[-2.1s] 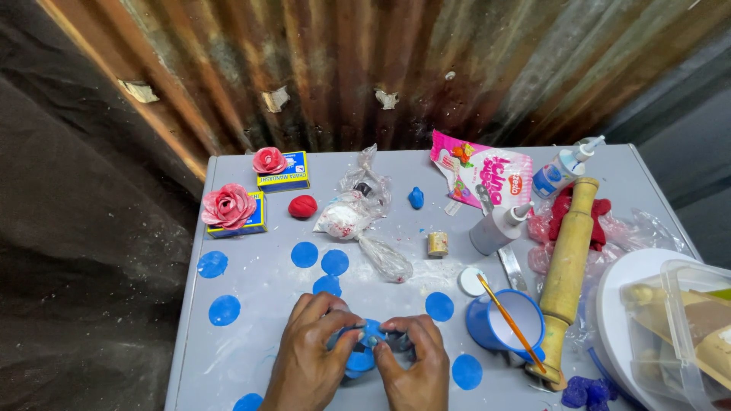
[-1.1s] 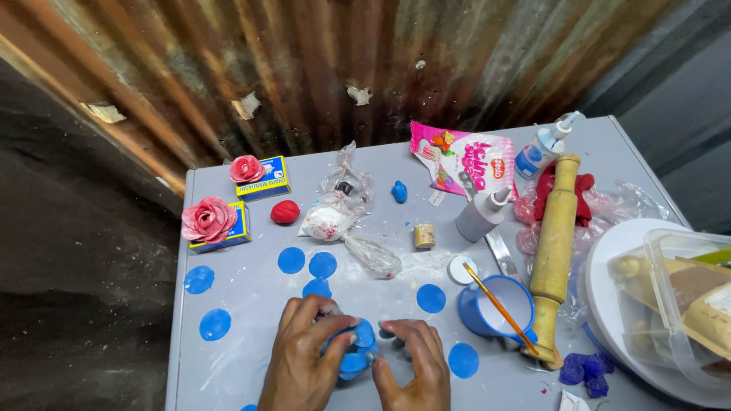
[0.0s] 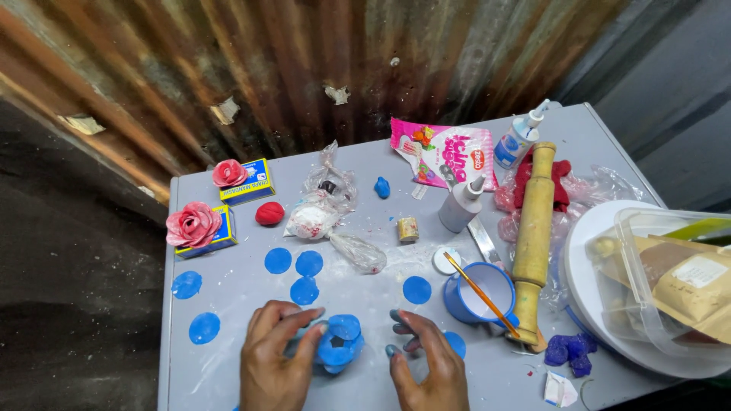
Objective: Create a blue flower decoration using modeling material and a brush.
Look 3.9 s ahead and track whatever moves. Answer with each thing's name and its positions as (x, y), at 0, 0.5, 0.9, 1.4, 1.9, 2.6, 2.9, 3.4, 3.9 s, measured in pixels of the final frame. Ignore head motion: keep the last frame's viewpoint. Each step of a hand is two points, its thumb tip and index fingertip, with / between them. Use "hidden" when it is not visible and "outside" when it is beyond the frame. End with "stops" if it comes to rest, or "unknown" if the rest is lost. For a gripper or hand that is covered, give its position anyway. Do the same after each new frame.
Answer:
orange-handled paintbrush: (482, 296) (482, 296) (463, 290) (390, 349) (368, 350) (367, 344) (367, 325) (354, 322) (349, 339)
left hand: (319, 325)/(321, 308) (306, 375)/(282, 303) (315, 358)/(314, 316) (341, 352)/(310, 329) (336, 349)/(311, 326) (335, 349)/(310, 327) (333, 351)/(310, 326) (336, 356)/(312, 332) (337, 356)/(312, 331)
right hand: (400, 355)/(399, 313) (478, 309)/(486, 287) (479, 310)/(479, 295) (411, 358)/(414, 343) (379, 358)/(373, 344) (378, 351)/(372, 338) (383, 326)/(377, 320) (363, 321)/(357, 315) (363, 344)/(351, 335)

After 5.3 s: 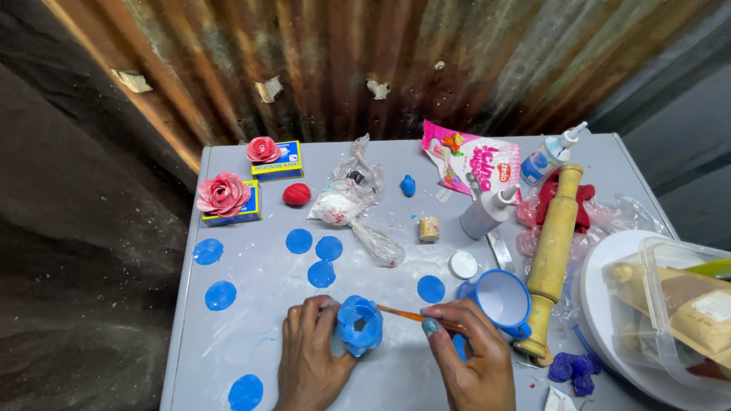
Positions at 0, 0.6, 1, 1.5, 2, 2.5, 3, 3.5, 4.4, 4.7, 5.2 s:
orange-handled paintbrush: (418, 319) (415, 312) (415, 324) (412, 328) (505, 291) (501, 292) (502, 295) (508, 300) stops
blue fondant flower: (359, 325) (366, 325) (367, 323) (368, 322) (373, 321) (376, 330) stops
blue fondant petal disc: (321, 274) (321, 274) (321, 274) (321, 274) (321, 274) (321, 274) (321, 274) (321, 274) (331, 272) (333, 275) (331, 288)
left hand: (362, 337)/(342, 314) (365, 337)/(341, 310) (368, 333)/(343, 308) (364, 333)/(341, 307) (365, 338)/(343, 304) (294, 348)/(280, 317) (256, 405)/(238, 362) (252, 396)/(236, 366) (334, 278)/(316, 254) (336, 282)/(326, 263) (330, 294)/(332, 271)
right hand: (435, 326)/(424, 312) (432, 317)/(421, 306) (433, 329)/(422, 319) (430, 335)/(417, 324) (524, 311)/(524, 308) (513, 314)/(527, 300) (506, 310)/(523, 301) (460, 364)/(466, 328) (454, 357)/(454, 330) (453, 360)/(453, 334) (441, 361)/(442, 336)

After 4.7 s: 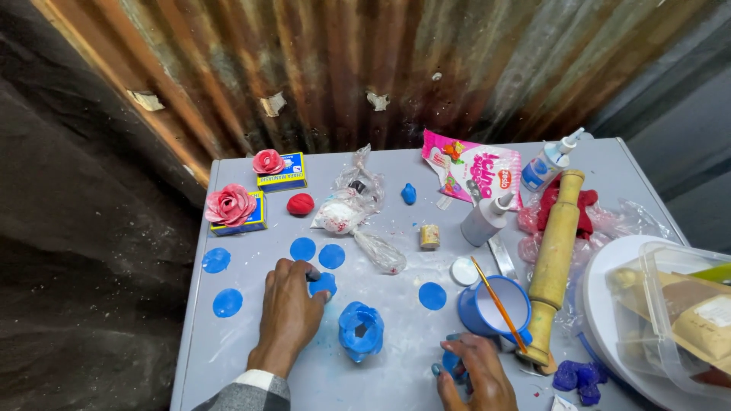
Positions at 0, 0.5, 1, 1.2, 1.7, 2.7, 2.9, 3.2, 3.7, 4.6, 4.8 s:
orange-handled paintbrush: (499, 306) (499, 306) (499, 306) (499, 306) (499, 306) (499, 306) (499, 306) (499, 306) (499, 306) (413, 335) (407, 337)
blue fondant petal disc: (322, 285) (319, 298) (354, 308) (381, 319) (395, 330) (370, 326) (361, 331) (355, 330) (320, 311) (297, 320) (297, 320)
left hand: (324, 292)/(315, 273) (318, 303)/(321, 281) (336, 311)/(353, 271) (365, 316)/(390, 279) (297, 346)/(315, 301) (324, 320)/(332, 303) (348, 325)/(353, 313) (339, 323)/(343, 324) (314, 311)/(316, 303) (290, 315)/(295, 304) (290, 314)/(294, 304)
right hand: (443, 370)/(443, 344) (429, 372)/(430, 346) (406, 328)/(398, 296) (393, 327)/(383, 298) (405, 336)/(406, 326) (380, 327)/(372, 315) (376, 334)/(365, 322) (378, 332)/(366, 316) (430, 309)/(419, 289) (430, 341)/(426, 325) (417, 340)/(413, 333)

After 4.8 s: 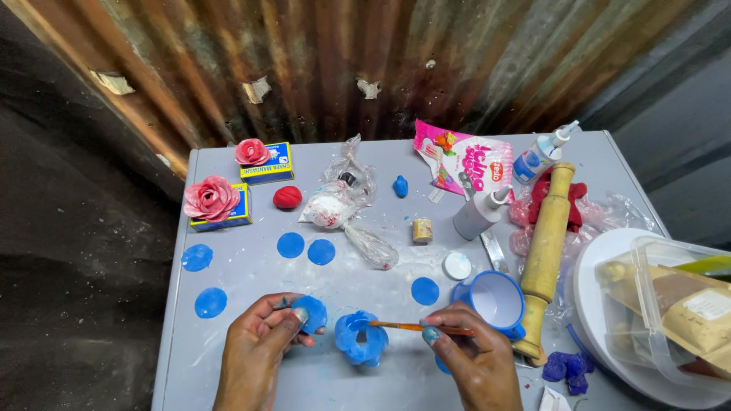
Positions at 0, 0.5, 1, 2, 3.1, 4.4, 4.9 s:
orange-handled paintbrush: (419, 328) (421, 332) (446, 319) (502, 302) (420, 330) (425, 328) (393, 334)
blue fondant petal disc: (308, 314) (319, 321) (328, 327) (319, 331) (326, 338) stops
left hand: (301, 308)/(303, 297) (314, 310)/(317, 297) (328, 319)/(329, 298) (321, 322)/(318, 303) (330, 328)/(332, 311) stops
right hand: (431, 331)/(426, 324) (430, 335)/(421, 330) (459, 325)/(448, 313) (520, 305)/(512, 298) (444, 332)/(430, 325) (462, 336)/(451, 323) (399, 347)/(389, 339)

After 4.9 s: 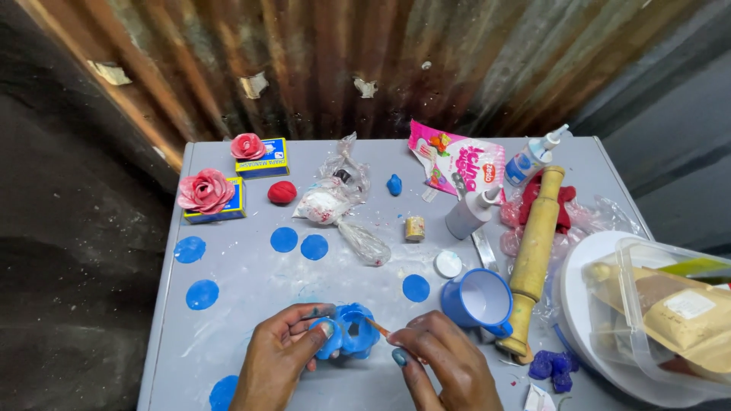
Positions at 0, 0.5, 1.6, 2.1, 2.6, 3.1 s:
orange-handled paintbrush: (392, 337) (387, 339) (419, 314) (416, 314) (422, 315) (424, 325)
right hand: (401, 350)/(390, 342) (400, 353)/(392, 343) (444, 322)/(431, 308) (441, 319)/(428, 305) (448, 322)/(433, 306) (452, 334)/(442, 319)

